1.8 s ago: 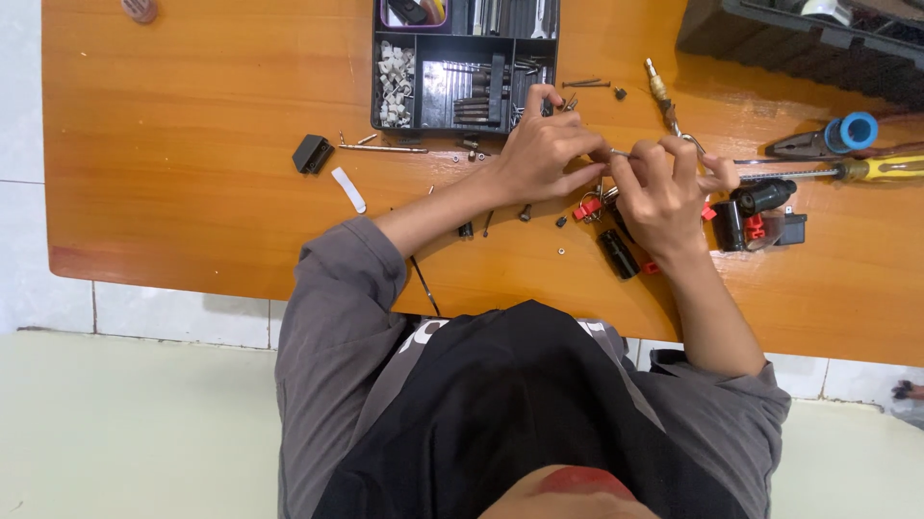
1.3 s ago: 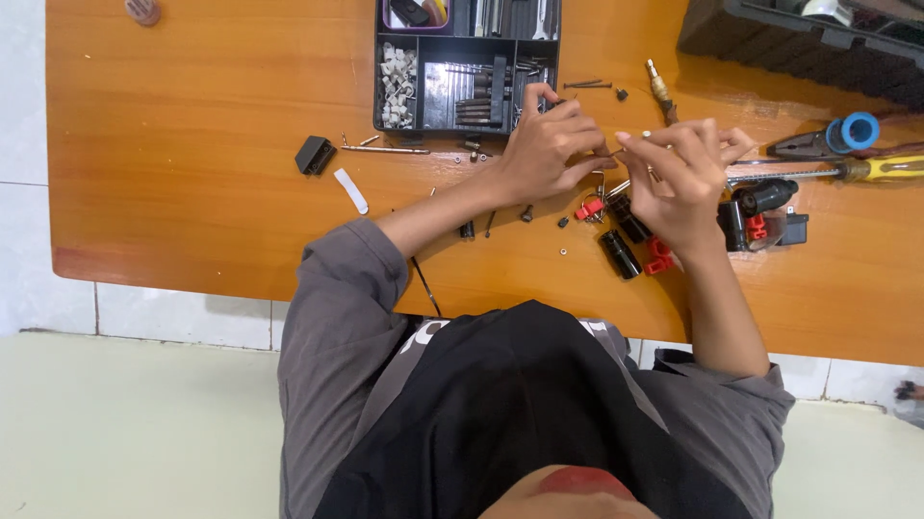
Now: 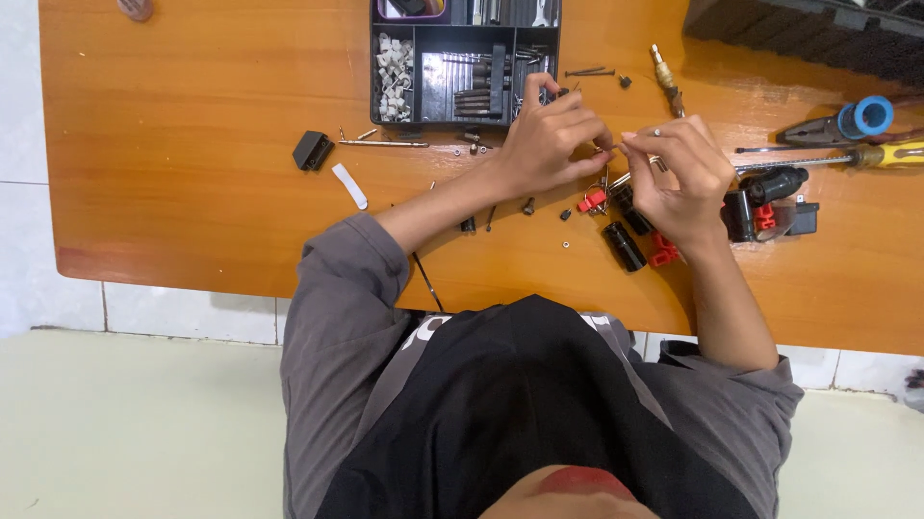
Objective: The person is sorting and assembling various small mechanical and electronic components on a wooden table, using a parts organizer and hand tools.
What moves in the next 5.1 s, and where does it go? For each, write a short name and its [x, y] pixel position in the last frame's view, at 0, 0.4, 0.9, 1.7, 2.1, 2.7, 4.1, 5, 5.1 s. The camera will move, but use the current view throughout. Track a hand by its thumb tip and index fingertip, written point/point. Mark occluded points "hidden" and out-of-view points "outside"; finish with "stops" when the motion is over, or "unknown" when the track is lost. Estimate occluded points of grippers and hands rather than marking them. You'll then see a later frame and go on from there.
thin metal pin: [616, 147] [614, 147] [614, 148] [611, 148] [611, 148] [608, 148] [615, 147] [636, 140] [640, 138]
right hand: [629, 141]/[634, 138] [628, 144]/[631, 141] [628, 143]/[631, 141] [626, 147]/[626, 144] [623, 149]/[622, 146] [621, 148]/[620, 146] [619, 155]/[631, 121] [649, 135]/[639, 107] [656, 137]/[644, 108]

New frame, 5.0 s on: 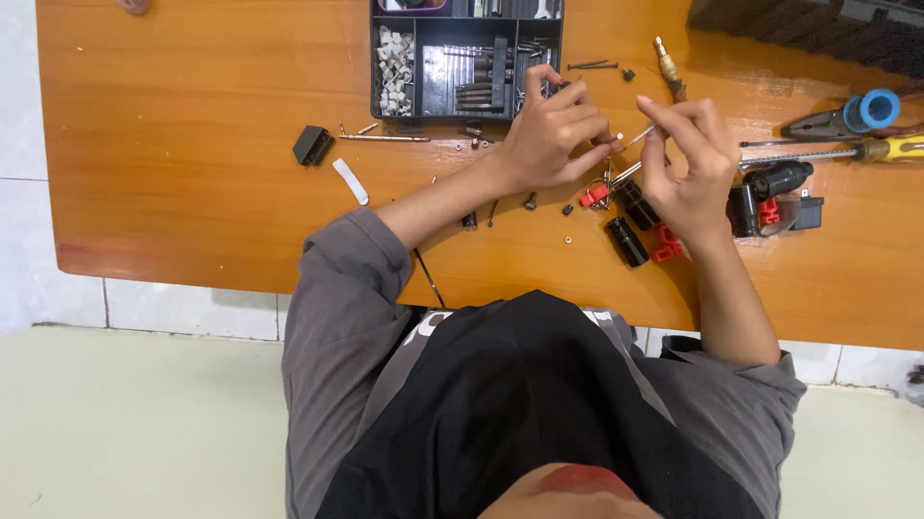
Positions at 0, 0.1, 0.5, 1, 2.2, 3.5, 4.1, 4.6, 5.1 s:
thin metal pin: [640, 136] [643, 133] [628, 137] [620, 140] stops
right hand: [653, 130]/[643, 102] [660, 132]/[648, 102] [649, 130]/[661, 107] [642, 133]/[646, 129] [651, 133]/[651, 134] [647, 133]/[653, 135] [654, 130]/[662, 134] stops

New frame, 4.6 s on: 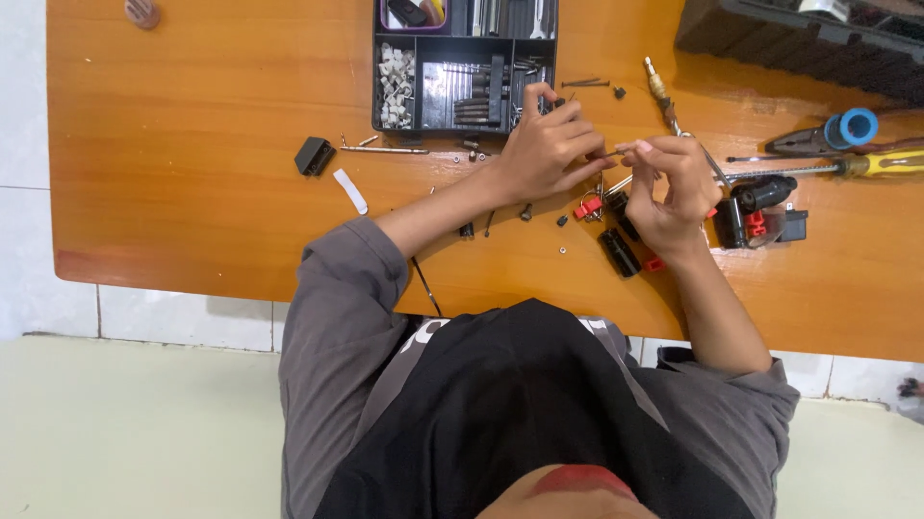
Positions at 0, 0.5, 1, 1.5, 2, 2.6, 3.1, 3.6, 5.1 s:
right hand: [641, 144]/[646, 146] [647, 145]/[652, 147] [637, 148]/[642, 147] [640, 148]/[647, 150] [638, 150]/[646, 154] [639, 148]/[649, 150] [647, 149]/[654, 151] [644, 150]/[649, 153] [622, 154]/[626, 152]

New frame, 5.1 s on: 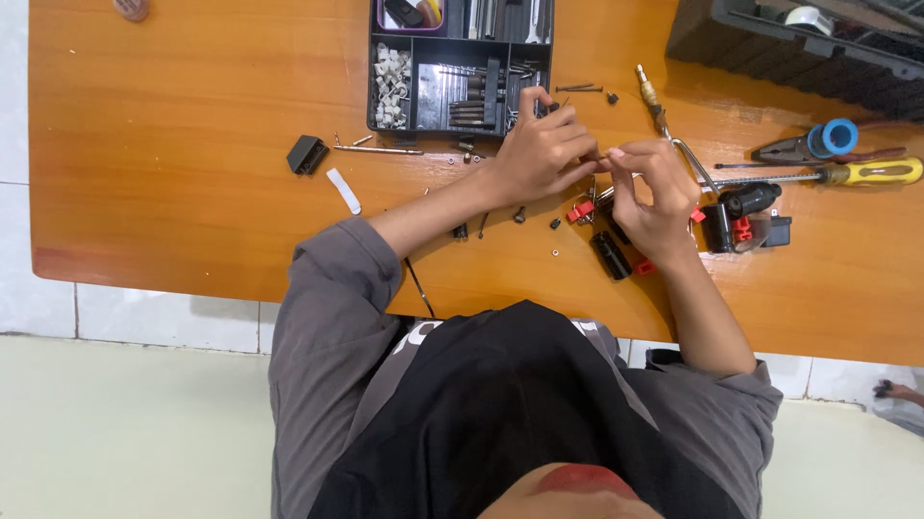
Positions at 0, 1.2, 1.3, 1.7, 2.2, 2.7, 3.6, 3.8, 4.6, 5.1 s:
right hand: [613, 158]/[618, 155] [634, 155]/[637, 162] [628, 155]/[632, 157] [626, 151]/[629, 147] [627, 158]/[639, 166] [630, 156]/[647, 165] [618, 154]/[623, 151] [618, 157]/[618, 151] [626, 160]/[626, 155] [602, 166]/[608, 159]

